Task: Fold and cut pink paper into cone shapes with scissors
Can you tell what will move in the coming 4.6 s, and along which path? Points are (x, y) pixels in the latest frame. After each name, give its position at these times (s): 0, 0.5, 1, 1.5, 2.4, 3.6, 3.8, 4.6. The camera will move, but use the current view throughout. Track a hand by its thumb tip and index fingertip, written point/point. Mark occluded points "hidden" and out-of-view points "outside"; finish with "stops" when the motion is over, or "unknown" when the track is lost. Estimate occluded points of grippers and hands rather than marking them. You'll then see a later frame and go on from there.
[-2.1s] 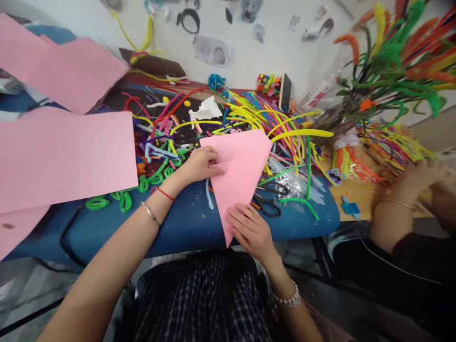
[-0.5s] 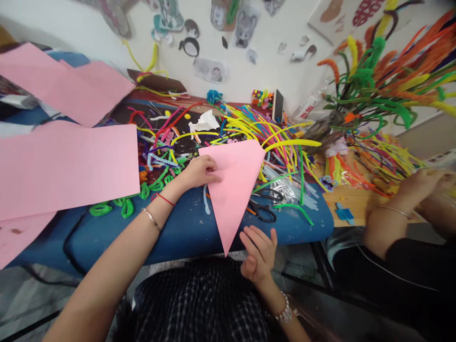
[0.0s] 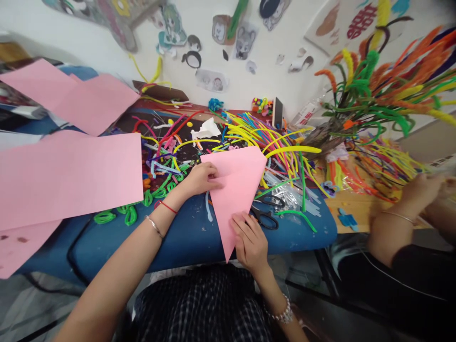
pink paper sheet: (234, 190) (233, 185) (232, 183) (231, 193) (230, 192) (226, 197) (226, 198) (230, 213)
left hand: (222, 185)/(214, 183) (252, 216)/(259, 204) (265, 192)/(265, 186) (266, 184)/(270, 176) (255, 209)/(258, 198) (233, 257)/(239, 241) (227, 264)/(237, 252) (210, 248)/(219, 232)
right hand: (239, 236)/(230, 220) (240, 235)/(230, 224) (241, 233)/(230, 220) (237, 244)/(228, 228) (267, 221)/(262, 200) (258, 200)/(249, 192) (256, 192)/(248, 186) (240, 193)/(230, 189)

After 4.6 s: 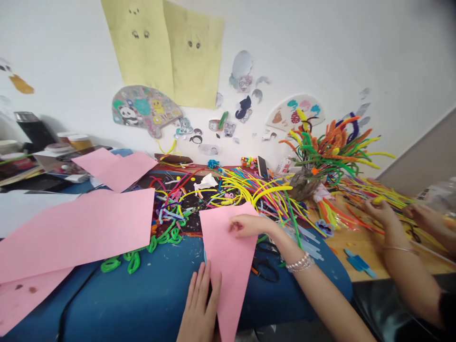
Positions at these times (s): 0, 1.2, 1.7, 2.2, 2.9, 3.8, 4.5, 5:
pink paper sheet: (229, 256) (249, 253) (255, 227) (238, 255) (251, 280) (267, 228) (250, 237) (229, 282)
left hand: (211, 303)/(218, 275) (202, 256)/(218, 240) (167, 235)/(206, 222) (223, 236)/(223, 241) (234, 215)/(230, 209) (242, 225)/(222, 193) (223, 240)/(212, 244) (221, 265)/(200, 263)
right hand: (238, 235)/(229, 231) (287, 228)/(287, 233) (304, 229)/(300, 243) (296, 308)/(284, 275) (251, 207)/(252, 209) (313, 170)/(302, 165) (314, 181)/(315, 179) (234, 269)/(224, 234)

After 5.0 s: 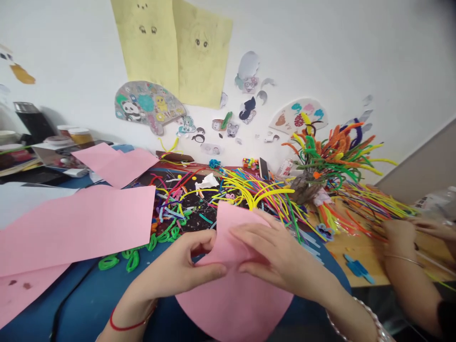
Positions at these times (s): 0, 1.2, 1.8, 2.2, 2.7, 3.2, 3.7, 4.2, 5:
pink paper sheet: (234, 285) (238, 325) (224, 324) (224, 274) (258, 287) (250, 304) (247, 301) (241, 303) (238, 299)
left hand: (225, 267)/(203, 264) (204, 292)/(177, 281) (215, 265)/(209, 266) (170, 261)/(164, 273) (201, 289)/(176, 322) (244, 248)/(237, 257) (237, 255)/(234, 265) (233, 251)/(232, 255) (230, 248)/(234, 253)
right hand: (238, 271)/(228, 235) (314, 246)/(281, 259) (258, 274)/(262, 269) (319, 243)/(274, 217) (256, 238)/(244, 219) (252, 255)/(247, 256) (251, 230)/(245, 247) (240, 252)/(236, 257) (239, 250)/(237, 256)

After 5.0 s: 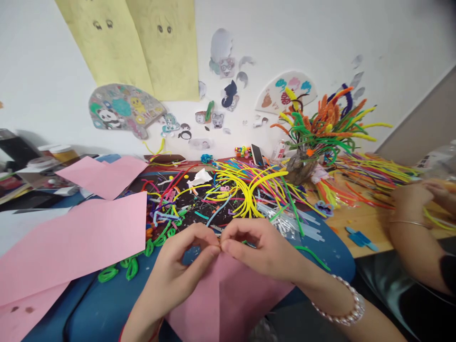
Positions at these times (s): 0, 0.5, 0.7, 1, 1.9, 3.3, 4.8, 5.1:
left hand: (214, 244)/(217, 249) (221, 239)/(219, 245) (222, 236)/(221, 247) (221, 237)/(221, 246) (218, 232)/(220, 237) (213, 225)/(214, 235) (215, 232)/(216, 243) (209, 233)/(208, 247)
right hand: (221, 246)/(220, 252) (224, 240)/(224, 245) (226, 237)/(229, 247) (225, 234)/(228, 244) (225, 234)/(225, 244) (224, 222)/(222, 229) (221, 227)/(224, 240) (224, 227)/(223, 237)

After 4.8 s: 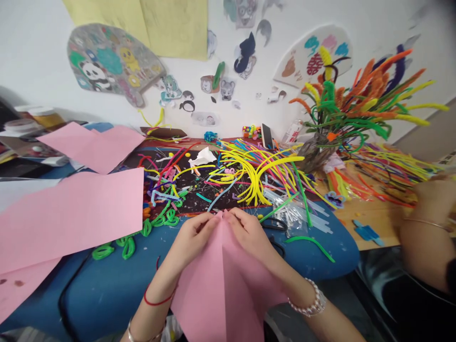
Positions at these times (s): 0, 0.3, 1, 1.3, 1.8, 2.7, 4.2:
pink paper sheet: (224, 283) (223, 284) (220, 274) (216, 274) (218, 275) (213, 284) (188, 289)
left hand: (219, 218)/(219, 229) (212, 219)/(210, 233) (195, 200)/(195, 210) (191, 196)/(189, 211) (194, 230)/(198, 214) stops
right hand: (226, 213)/(228, 227) (230, 213)/(227, 224) (226, 211)/(231, 222) (222, 210)/(227, 220) (223, 217)/(225, 218) (237, 228)/(228, 220) (272, 275)/(266, 245)

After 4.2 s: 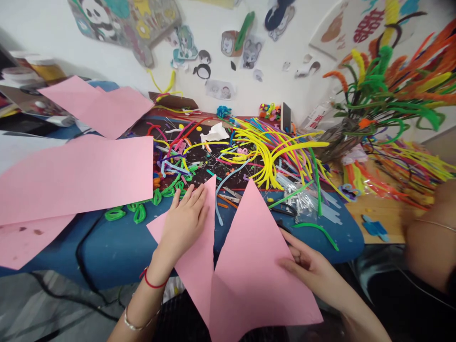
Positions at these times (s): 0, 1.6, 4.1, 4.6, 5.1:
pink paper sheet: (196, 256) (192, 234) (206, 163) (203, 165) (203, 162)
tapered pink paper piece: (260, 271) (295, 141) stops
black-handled scissors: (239, 200) (239, 200) (271, 255) stops
left hand: (207, 207)/(208, 190) (176, 273)/(203, 244) (187, 173)/(173, 165) stops
right hand: (280, 254)/(274, 227) (301, 168)/(302, 158) (263, 255)/(255, 259) (263, 249)/(243, 257) (266, 265)/(249, 254)

